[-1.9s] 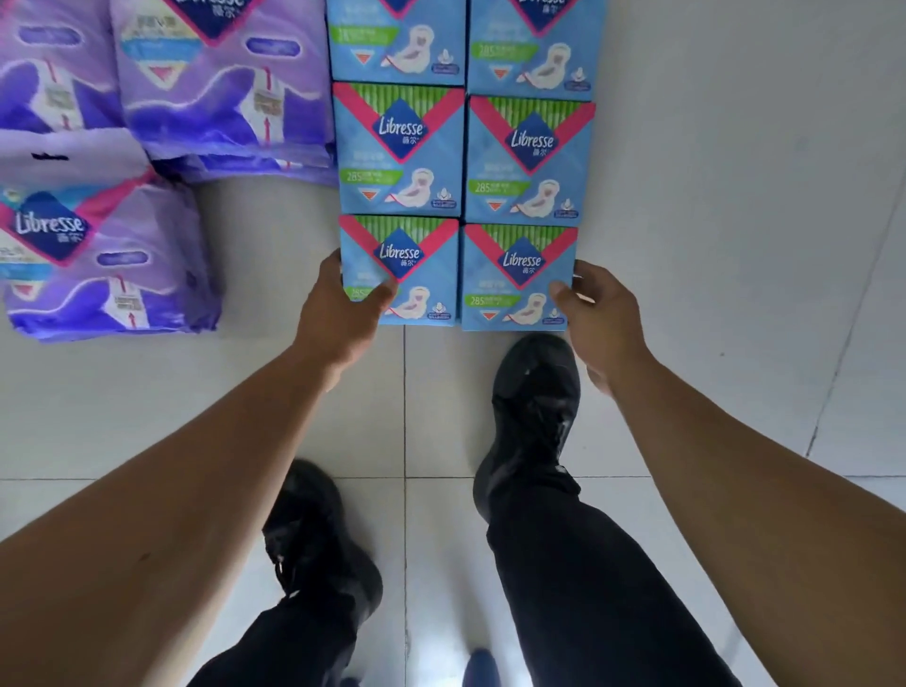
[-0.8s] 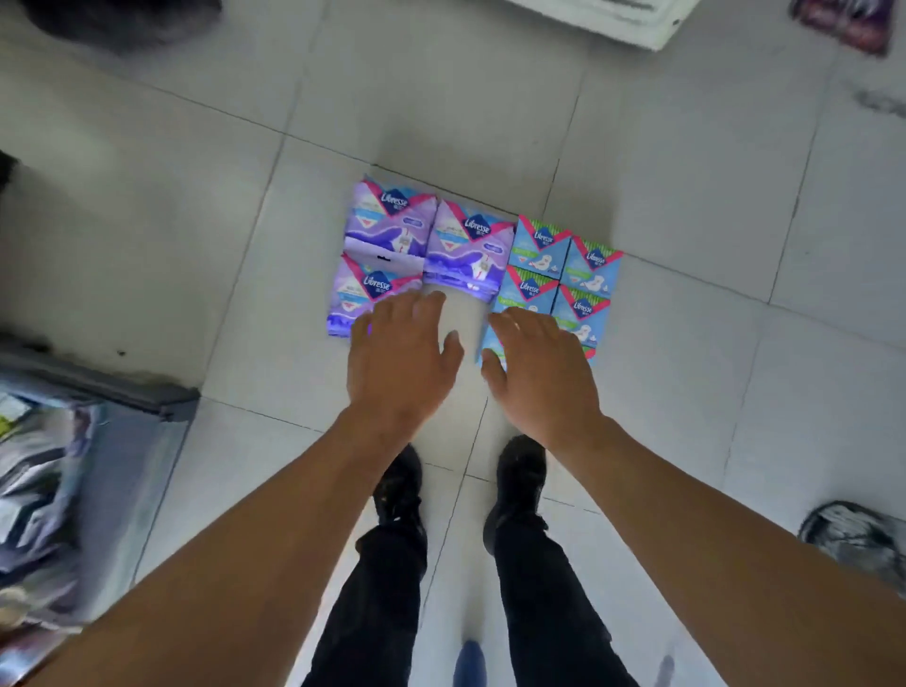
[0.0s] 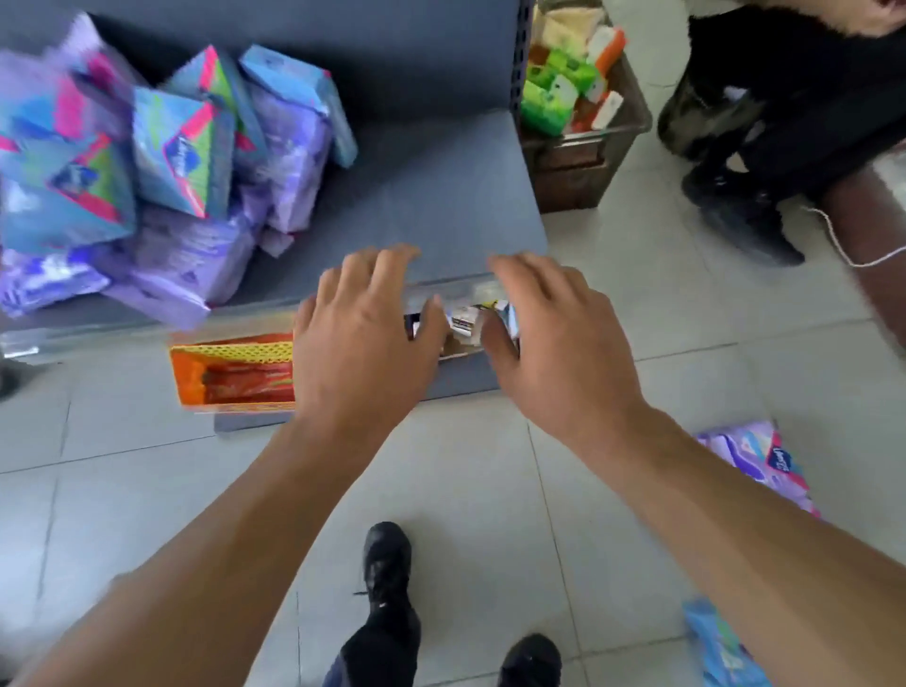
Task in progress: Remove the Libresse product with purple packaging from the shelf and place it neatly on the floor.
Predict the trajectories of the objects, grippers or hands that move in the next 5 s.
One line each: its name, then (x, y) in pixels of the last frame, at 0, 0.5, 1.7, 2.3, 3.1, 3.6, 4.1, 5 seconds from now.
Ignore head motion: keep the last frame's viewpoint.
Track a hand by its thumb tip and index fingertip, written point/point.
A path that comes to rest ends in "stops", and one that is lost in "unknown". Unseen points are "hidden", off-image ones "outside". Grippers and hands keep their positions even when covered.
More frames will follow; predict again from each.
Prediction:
blue Libresse box: (184, 153) (184, 153) (533, 374) outside (679, 660) (676, 643) (679, 648) (728, 655)
left hand: (431, 299)/(406, 250) (111, 251)/(97, 224) (521, 353)/(507, 310) outside/(874, 639) (677, 645)/(672, 627) (665, 628)/(671, 614) (668, 631)/(672, 614) (843, 531)/(833, 479)
right hand: (490, 312)/(497, 261) (177, 200)/(213, 172) (588, 387)/(607, 361) outside outside/(688, 682) (685, 673)/(685, 668) (688, 674)/(688, 673) (886, 578)/(885, 542)

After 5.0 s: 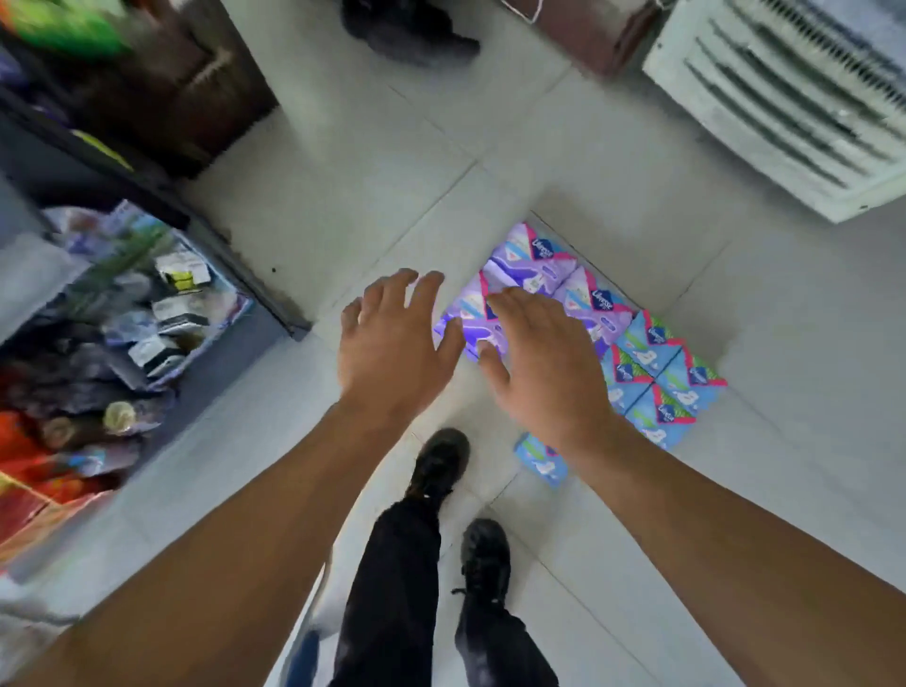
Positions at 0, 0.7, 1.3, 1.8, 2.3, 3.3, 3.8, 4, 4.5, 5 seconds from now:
blue Libresse box: hidden outside outside outside (63, 486) (565, 474) (549, 451) stops
left hand: (449, 321)/(430, 277) outside outside outside (4, 510)/outside (544, 460)/(539, 434) (532, 447)/(533, 429) (535, 442)/(537, 425) (541, 434)/(537, 410) (494, 327)/(486, 296)
right hand: (484, 342)/(495, 304) outside outside outside (127, 497)/(134, 441) (577, 501)/(588, 494) (559, 470)/(564, 463) (563, 466)/(567, 461) (577, 463)/(583, 457) (542, 339)/(555, 313)

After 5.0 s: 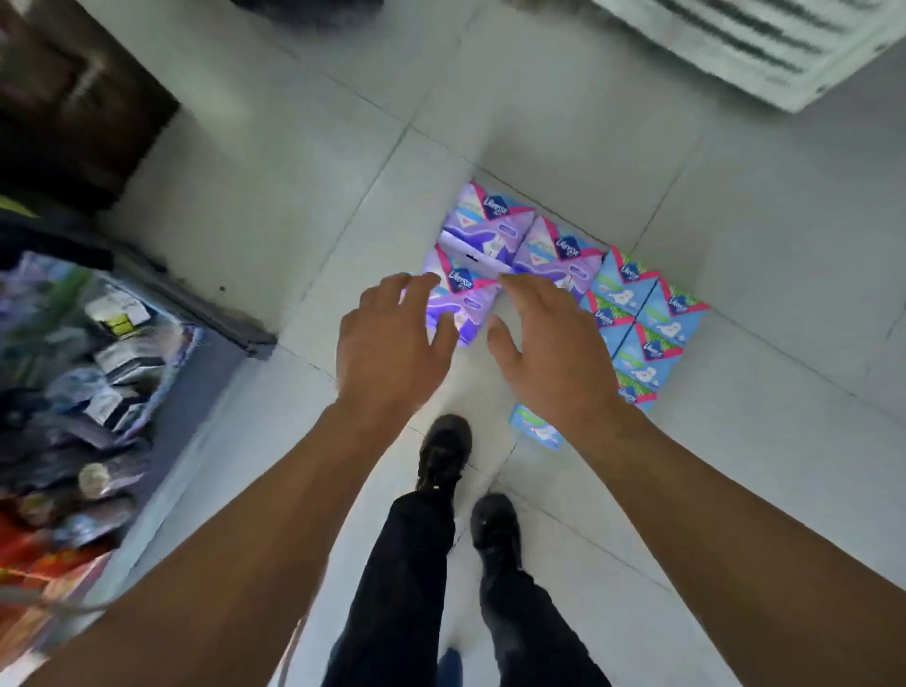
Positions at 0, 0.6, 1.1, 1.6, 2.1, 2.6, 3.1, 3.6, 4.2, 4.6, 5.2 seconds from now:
purple Libresse pack: outside outside outside outside outside outside (308, 389) (469, 342) (523, 325) (516, 318) (486, 351)
left hand: (443, 315)/(428, 282) outside outside outside outside outside (278, 372)/(269, 372) (448, 320)/(440, 325) (466, 322)/(473, 296) (460, 323)/(470, 294) (456, 326)/(473, 298)
right hand: (495, 318)/(507, 285) outside outside outside outside (25, 344)/outside (358, 407)/(390, 346) (487, 357)/(513, 357) (541, 338)/(553, 339) (516, 338)/(547, 321) (504, 351)/(498, 325)

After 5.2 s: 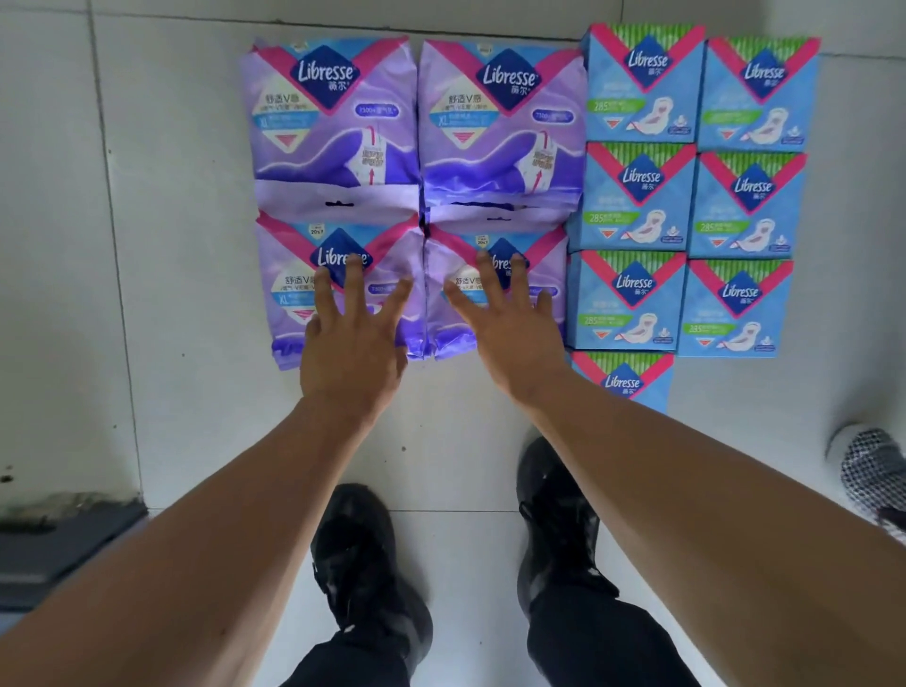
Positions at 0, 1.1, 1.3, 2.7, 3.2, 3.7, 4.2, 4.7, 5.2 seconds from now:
purple Libresse pack: hidden hidden hidden hidden hidden hidden hidden (389, 426) (520, 273)

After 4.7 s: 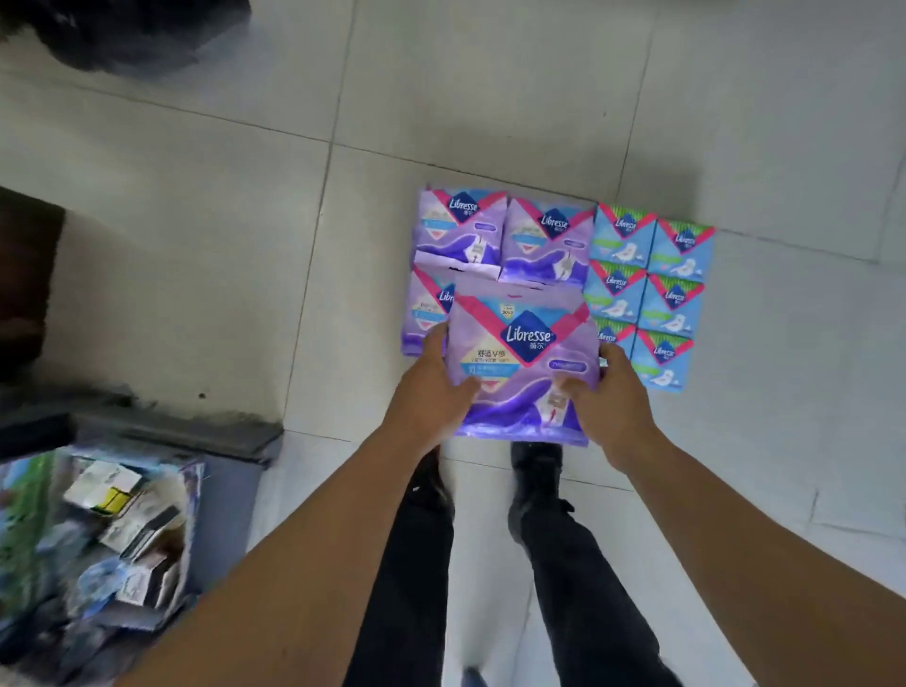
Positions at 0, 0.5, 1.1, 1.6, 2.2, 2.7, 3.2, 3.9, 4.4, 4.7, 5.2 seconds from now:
purple Libresse pack: (521, 360) (546, 323) (534, 321) stops
purple Libresse pack: outside outside outside outside outside outside outside outside outside (239, 608) (395, 469)
left hand: (481, 373)/(451, 323) (484, 338)/(483, 308) (466, 343)/(473, 299) (458, 344)/(438, 300) outside outside outside outside outside outside/(130, 659) (353, 488)/(316, 460)
right hand: (559, 376)/(578, 355) (571, 336)/(585, 327) (511, 354)/(524, 306) (486, 363)/(491, 311) outside outside outside outside outside outside/(221, 559) (419, 500)/(449, 399)

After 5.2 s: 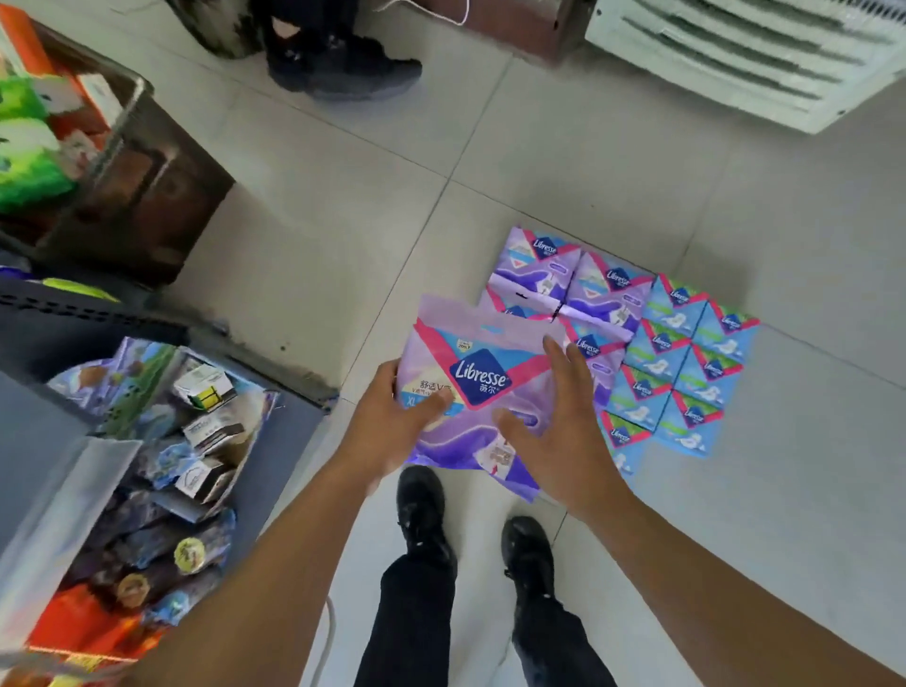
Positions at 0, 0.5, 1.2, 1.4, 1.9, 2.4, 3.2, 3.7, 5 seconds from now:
purple Libresse pack: (474, 394) (482, 420) (485, 400) (485, 401) (479, 413) stops
left hand: (449, 387)/(422, 366) (462, 417)/(444, 402) (467, 400)/(454, 383) (469, 401)/(456, 382) (444, 380)/(433, 361) (253, 420)/(219, 392) outside outside outside
right hand: (495, 410)/(537, 340) (500, 418)/(518, 411) (502, 402)/(518, 394) (502, 401)/(518, 395) (485, 397)/(495, 378) (303, 421)/(305, 380) outside outside outside

